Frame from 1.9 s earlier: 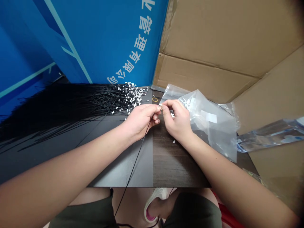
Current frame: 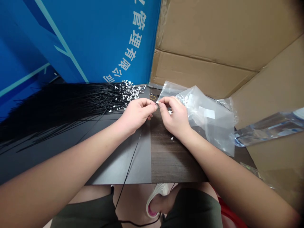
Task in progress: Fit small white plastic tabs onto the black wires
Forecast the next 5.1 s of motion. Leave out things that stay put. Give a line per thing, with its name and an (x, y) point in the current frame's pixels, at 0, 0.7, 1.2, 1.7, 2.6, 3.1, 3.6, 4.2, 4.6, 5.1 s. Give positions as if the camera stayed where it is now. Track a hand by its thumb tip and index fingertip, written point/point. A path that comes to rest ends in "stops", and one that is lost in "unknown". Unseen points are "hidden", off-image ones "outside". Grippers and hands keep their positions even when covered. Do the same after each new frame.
thin black wire: (132, 161) (133, 162) (140, 162) hidden hidden hidden hidden hidden hidden hidden
left hand: (159, 107)/(156, 110) (159, 109)/(156, 111) (162, 106)/(160, 110) (113, 49)/(109, 62) (166, 120)/(165, 122) stops
right hand: (161, 104)/(159, 106) (160, 105)/(159, 108) (164, 102)/(162, 104) (201, 78)/(195, 77) (152, 95)/(153, 94) (152, 89)/(152, 90) (161, 90)/(159, 90) (162, 94)/(160, 95) (154, 93)/(154, 93) (154, 84)/(153, 85)

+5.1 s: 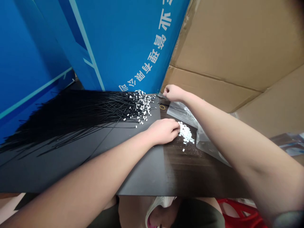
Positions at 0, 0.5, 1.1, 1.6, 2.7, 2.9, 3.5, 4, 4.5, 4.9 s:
thin black wire: hidden (221, 51) (192, 161) (198, 154) (190, 167) (188, 165) (183, 165) (185, 167) (188, 169) (189, 170)
left hand: (179, 131)/(178, 134) (175, 124)/(175, 127) (173, 120)/(173, 119) (183, 134)/(178, 133) (177, 110)/(172, 111) (177, 109)/(172, 110) (173, 111)/(170, 113) (180, 114)/(171, 119) (181, 117)/(172, 121) (180, 118)/(169, 123)
right hand: (165, 95)/(164, 96) outside (188, 108)/(189, 112) (199, 105)/(198, 108) (179, 114)/(179, 115) (177, 114)/(176, 116) (176, 114)/(175, 115) (176, 117)/(174, 118) stops

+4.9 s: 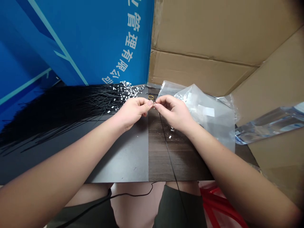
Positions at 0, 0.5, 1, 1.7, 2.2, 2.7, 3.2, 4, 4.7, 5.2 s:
thin black wire: (170, 156) (170, 156) (168, 154) (168, 152) (168, 152) (163, 153) (162, 154) (176, 156) stops
small white plastic tab: (153, 103) (154, 103) (149, 99) (149, 95) (150, 96) (151, 98) (151, 100) (151, 102) (152, 103) (153, 103)
left hand: (158, 104)/(150, 111) (157, 104)/(151, 109) (151, 97)/(149, 101) (152, 95)/(151, 97) (153, 96)/(153, 99) (154, 97)/(153, 101) (155, 101)/(152, 106) (153, 101)/(152, 102) (153, 104)/(153, 105) (154, 103)/(153, 105)
right hand: (155, 105)/(155, 107) (156, 106)/(156, 106) (152, 105)/(155, 109) (151, 108)/(153, 111) (153, 109)/(154, 113) (150, 105)/(151, 109) (148, 107)/(152, 111) (152, 109)/(152, 111) stops

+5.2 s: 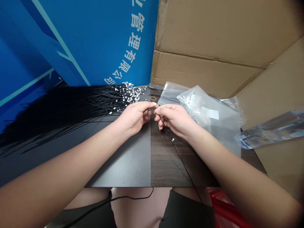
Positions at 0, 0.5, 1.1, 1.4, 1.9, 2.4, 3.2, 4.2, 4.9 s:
thin black wire: (181, 160) (183, 160) (191, 158) (194, 158) (194, 158) (194, 158) (176, 156) (159, 163) (156, 165)
left hand: (157, 105)/(156, 107) (158, 104)/(157, 106) (157, 104)/(156, 107) (158, 106)/(156, 108) (158, 105)/(156, 108) (157, 105)/(157, 107) (159, 106)/(155, 111) (159, 108)/(157, 113) (156, 109)/(155, 114)
right hand: (155, 112)/(156, 114) (156, 112)/(156, 114) (157, 112)/(158, 113) (157, 113)/(158, 114) (156, 111)/(158, 113) (156, 109)/(158, 111) (159, 108)/(155, 106) (161, 106)/(160, 109) (161, 108)/(159, 110)

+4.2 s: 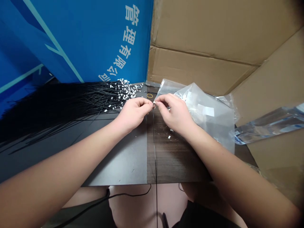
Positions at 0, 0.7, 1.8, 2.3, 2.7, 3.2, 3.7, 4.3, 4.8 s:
thin black wire: (155, 161) (152, 162) (128, 159) stops

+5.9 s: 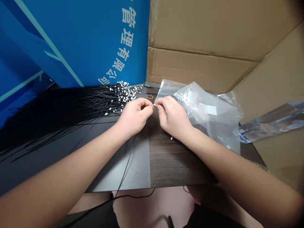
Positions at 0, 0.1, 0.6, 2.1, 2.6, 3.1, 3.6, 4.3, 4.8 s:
left hand: (154, 108)/(152, 113) (153, 108)/(152, 112) (158, 107)/(154, 114) (159, 107)/(157, 117) (113, 89)/(114, 86) (161, 125)/(163, 127) (158, 120)/(163, 122) (154, 118)/(161, 120) (154, 117)/(160, 119)
right hand: (159, 107)/(155, 109) (159, 107)/(155, 109) (160, 106)/(155, 108) (167, 97)/(164, 97) (164, 78)/(162, 81) (145, 95)/(145, 94) (149, 88)/(147, 90) (154, 74)/(152, 77) (154, 77)/(151, 76)

